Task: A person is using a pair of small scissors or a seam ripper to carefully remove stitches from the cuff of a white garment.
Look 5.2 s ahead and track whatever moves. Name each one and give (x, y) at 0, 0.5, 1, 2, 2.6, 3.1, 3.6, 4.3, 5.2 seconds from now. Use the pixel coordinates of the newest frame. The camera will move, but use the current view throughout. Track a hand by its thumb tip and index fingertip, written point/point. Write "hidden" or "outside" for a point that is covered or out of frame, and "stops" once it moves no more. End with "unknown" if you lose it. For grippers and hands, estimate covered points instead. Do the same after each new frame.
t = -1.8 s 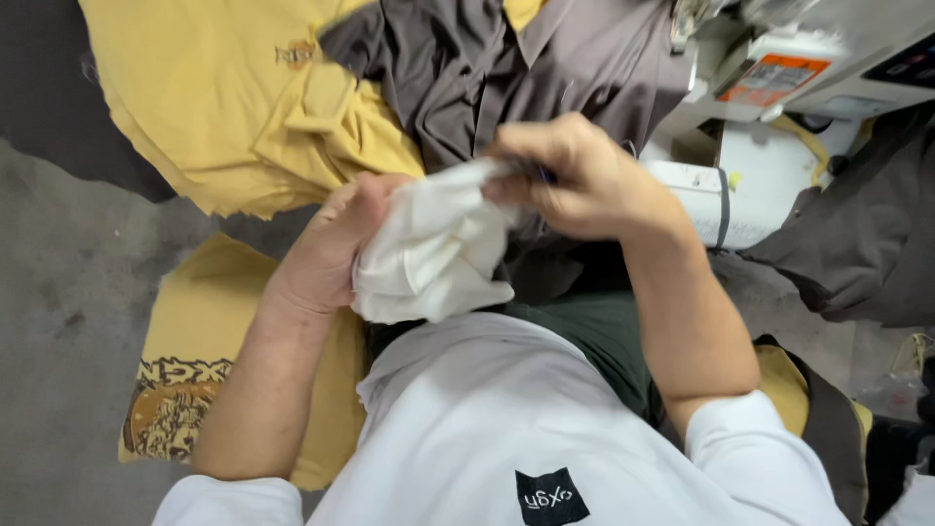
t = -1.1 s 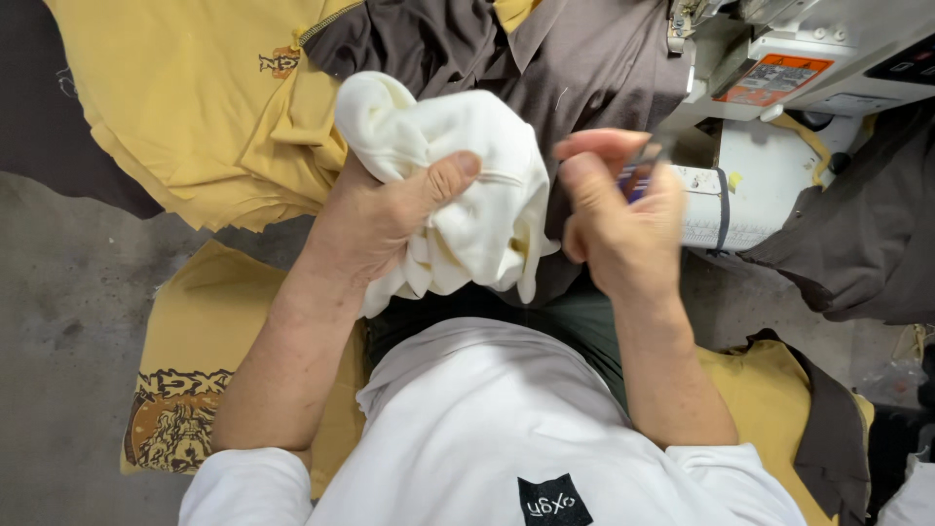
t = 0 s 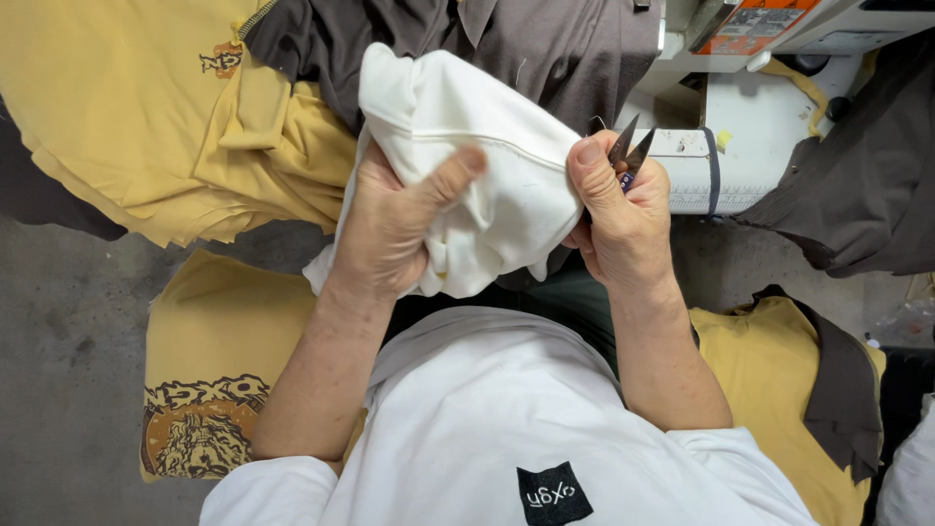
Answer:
white garment: (460, 175) (455, 166) (444, 171) (436, 165) (444, 162) (449, 166) (453, 167) (457, 173) (459, 173)
small dark thread snips: (627, 158) (598, 226) (621, 172) (544, 185) (582, 180) (550, 198) (553, 197) (589, 198) (561, 206)
left hand: (470, 152)/(446, 92) (502, 177)/(458, 117) (497, 176)/(466, 122) (481, 173)/(440, 111) (486, 177)/(437, 115) (491, 181)/(442, 124) (493, 183)/(447, 124) (496, 193)/(449, 137) (501, 190)/(460, 141)
right hand: (587, 143)/(585, 183) (548, 176)/(553, 162) (570, 163)/(572, 178) (518, 182)/(530, 152) (556, 173)/(560, 159) (532, 205)/(528, 176) (534, 203)/(532, 176) (555, 191)/(556, 173) (532, 211)/(540, 187)

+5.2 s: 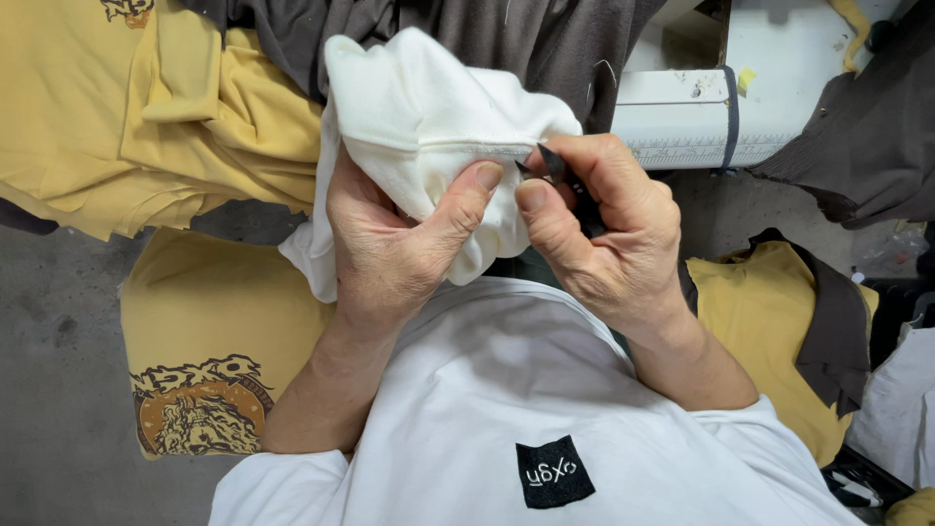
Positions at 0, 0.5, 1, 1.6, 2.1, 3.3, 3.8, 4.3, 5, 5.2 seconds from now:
white garment: (438, 149) (441, 150) (450, 149) (456, 156) (462, 157) (492, 119) (485, 119) (489, 119) (487, 147) (483, 165)
small dark thread snips: (564, 184) (561, 178) (571, 170) (571, 186) (652, 218) (656, 147) (645, 141) (642, 142) (659, 170) (647, 156)
left hand: (492, 169)/(437, 107) (495, 170)/(427, 105) (508, 169)/(469, 116) (518, 179)/(454, 108) (525, 181)/(465, 114) (580, 121)/(548, 79) (569, 125)/(521, 74) (573, 130)/(522, 75) (551, 183)/(515, 172) (540, 206)/(531, 206)
right hand: (530, 191)/(538, 159) (524, 185)/(533, 159) (542, 178)/(545, 167) (546, 179)/(556, 175) (582, 161)/(593, 138) (629, 166)/(622, 126) (620, 159)/(614, 114) (622, 154)/(617, 115) (612, 132)/(607, 135) (609, 134)/(621, 152)

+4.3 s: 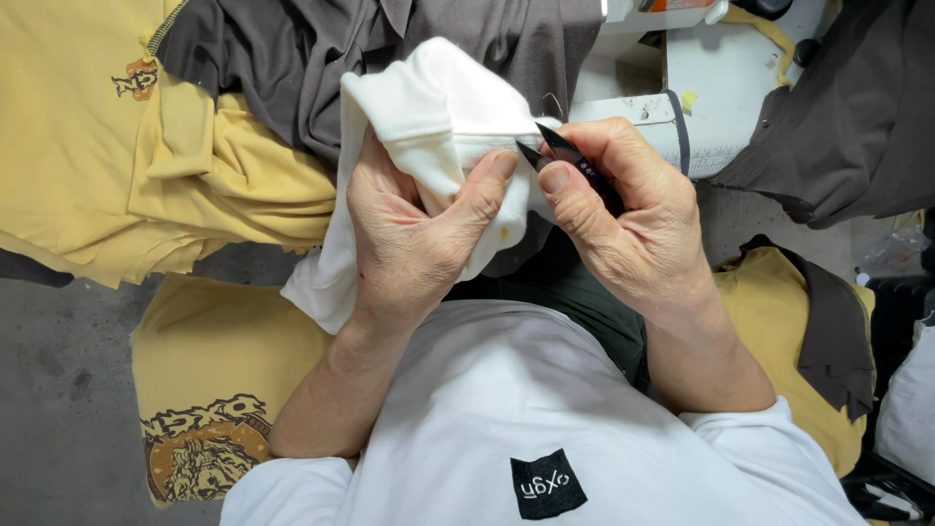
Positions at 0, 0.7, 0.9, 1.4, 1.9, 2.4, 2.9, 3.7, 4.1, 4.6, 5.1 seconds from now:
white garment: (434, 155) (439, 178) (439, 194) (433, 178) (440, 201) (431, 185) (425, 172) (422, 179) (436, 180) (461, 195) (499, 117)
small dark thread snips: (573, 164) (589, 187) (582, 176) (603, 131) (590, 187) (609, 142) (604, 139) (531, 189) (598, 171) (603, 200) (719, 59)
left hand: (507, 158)/(459, 116) (501, 205)/(468, 198) (496, 227)/(485, 227) (496, 210)/(461, 188) (492, 250)/(477, 255) (488, 214)/(453, 155) (445, 168)/(427, 132) (446, 175)/(428, 135) (442, 171)/(433, 136) (500, 142)/(485, 129) outside
right hand: (555, 175)/(550, 143) (546, 158)/(540, 160) (549, 159)/(558, 173) (545, 150)/(557, 162) (559, 178)/(552, 185) (554, 182)/(558, 181) (564, 167)/(564, 161) (504, 197)/(515, 167) (548, 178)/(555, 134) (538, 222)/(547, 196) (643, 39)/(620, 59)

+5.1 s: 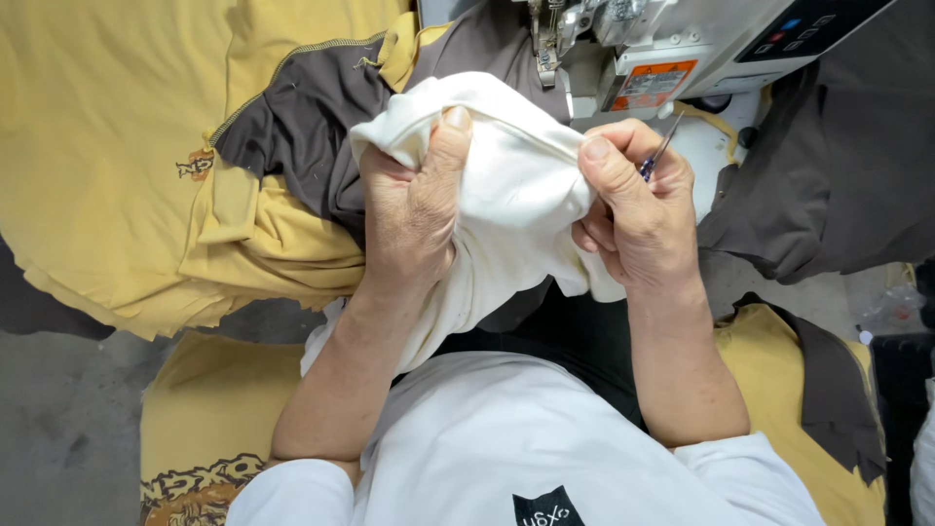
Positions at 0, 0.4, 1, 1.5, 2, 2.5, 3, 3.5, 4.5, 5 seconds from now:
white garment: (489, 197) (512, 185) (471, 198) (468, 207) (476, 208) (481, 220) (473, 219) (475, 214) (484, 176) (472, 167)
small dark thread snips: (653, 156) (672, 148) (566, 214) (626, 180) (634, 151) (628, 149) (625, 149) (630, 144) (559, 154) (571, 148)
left hand: (465, 114)/(460, 108) (527, 131)/(478, 96) (489, 150)/(467, 127) (460, 148)/(446, 128) (457, 152)/(450, 133) (510, 174)/(504, 157) (450, 154)/(466, 153) (455, 142)/(481, 133) (478, 85)/(477, 78) (513, 125)/(504, 99)
right hand: (595, 142)/(581, 155) (606, 145)/(592, 158) (538, 146)/(530, 137) (559, 169)/(569, 165) (573, 155)/(563, 182) (565, 146)/(560, 178) (554, 153)/(541, 151) (553, 143)/(548, 135) (556, 174)/(548, 154) (550, 155)/(543, 142)

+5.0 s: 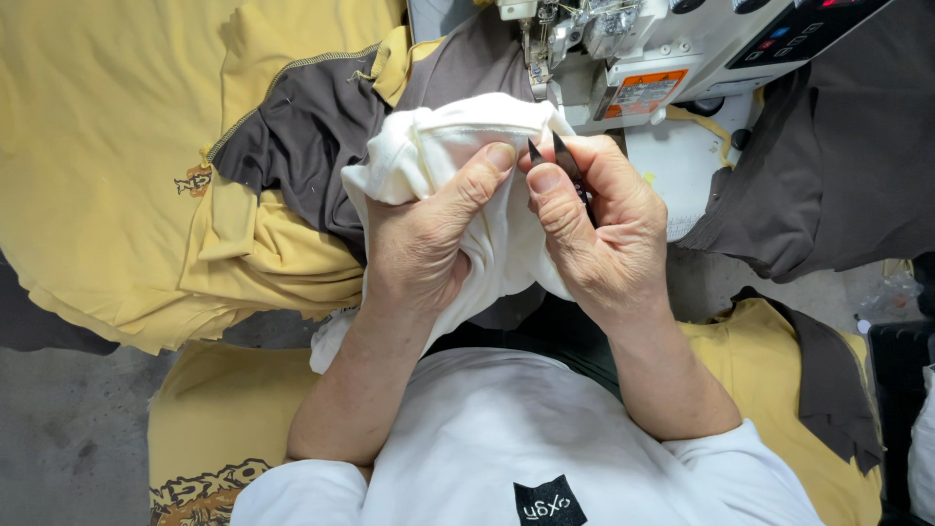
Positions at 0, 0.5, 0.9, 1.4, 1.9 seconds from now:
small dark thread snips: (562, 167) (559, 171) (561, 172) (563, 178) (557, 186)
left hand: (504, 149)/(494, 122) (501, 158)/(491, 125) (504, 164)/(497, 135) (509, 167)/(505, 138) (508, 173)/(501, 147)

